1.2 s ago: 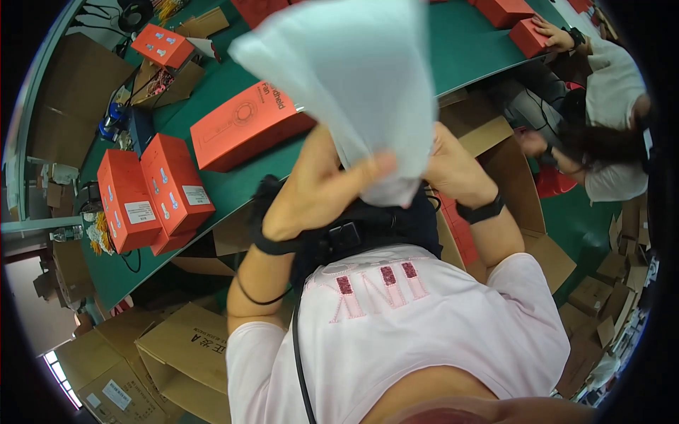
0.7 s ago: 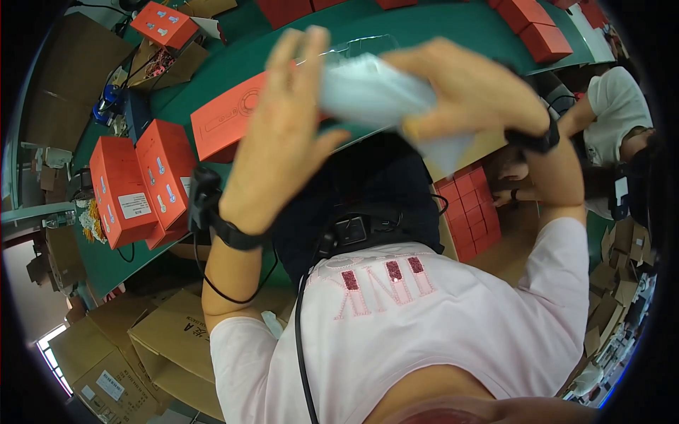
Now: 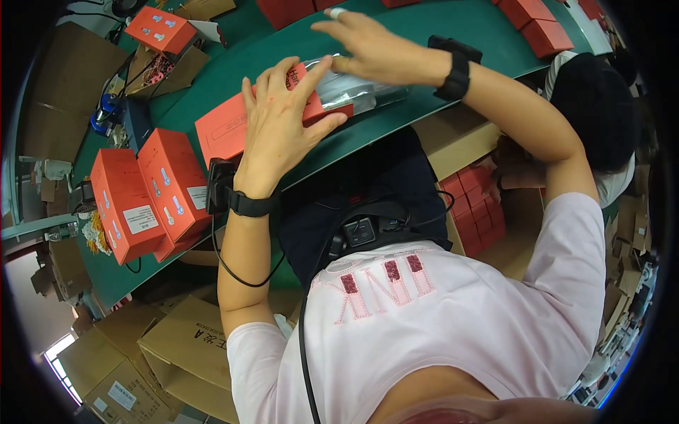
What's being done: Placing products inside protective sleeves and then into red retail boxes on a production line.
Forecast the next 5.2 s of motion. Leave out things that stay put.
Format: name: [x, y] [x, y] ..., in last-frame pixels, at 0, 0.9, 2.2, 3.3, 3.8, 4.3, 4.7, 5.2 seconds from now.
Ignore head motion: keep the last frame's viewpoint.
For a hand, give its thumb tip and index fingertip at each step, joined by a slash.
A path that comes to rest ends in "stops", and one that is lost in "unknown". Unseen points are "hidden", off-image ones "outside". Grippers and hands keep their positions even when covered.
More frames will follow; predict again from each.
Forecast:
product in white protective sleeve: [342, 89] [283, 7] [375, 42] hidden hidden hidden hidden hidden
red handheld fan box: [265, 114] [359, 70] [402, 82] [348, 67] [357, 4] outside outside hidden
red handheld fan box: [125, 204] [125, 204] [125, 204] [125, 204] [125, 204] [125, 204] [125, 202] [328, 58]
left hand: [335, 119]/[315, 54] [346, 86]/[281, 19] [377, 88]/[346, 2] [398, 102]/[318, 34] [323, 170]/[279, 118] [175, 250]/[128, 277] [137, 231]/[106, 242] [354, 106]/outside
right hand: [329, 51]/[325, 19] [391, 1]/outside [445, 69]/[451, 56] [358, 67]/[333, 39] outside outside [211, 193]/[103, 166] [328, 119]/[338, 17]

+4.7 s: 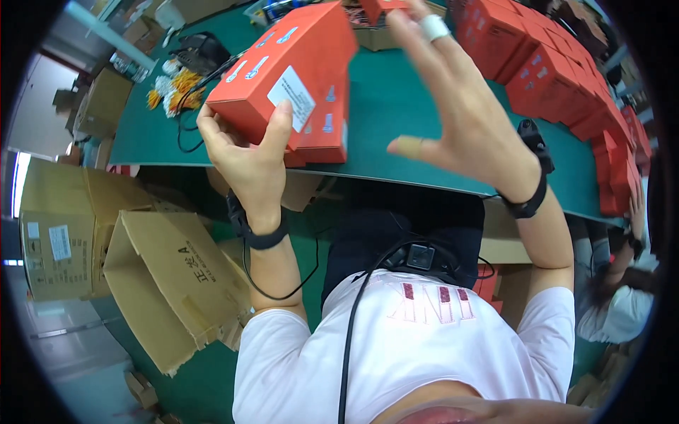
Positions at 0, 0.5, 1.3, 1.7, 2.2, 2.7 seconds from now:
red handheld fan box: [282, 76] [500, 119] [480, 150] [477, 162] [463, 144] [473, 147]
left hand: [290, 104]/[231, 87] [512, 159]/[518, 66] [499, 193]/[523, 152] [499, 203]/[530, 175] [482, 182]/[518, 140] [470, 189]/[510, 132]
right hand: [401, 135]/[384, 31] [485, 155]/[520, 100] [526, 177]/[516, 163] [520, 190]/[512, 171] [525, 186]/[528, 160] [502, 197]/[513, 159]

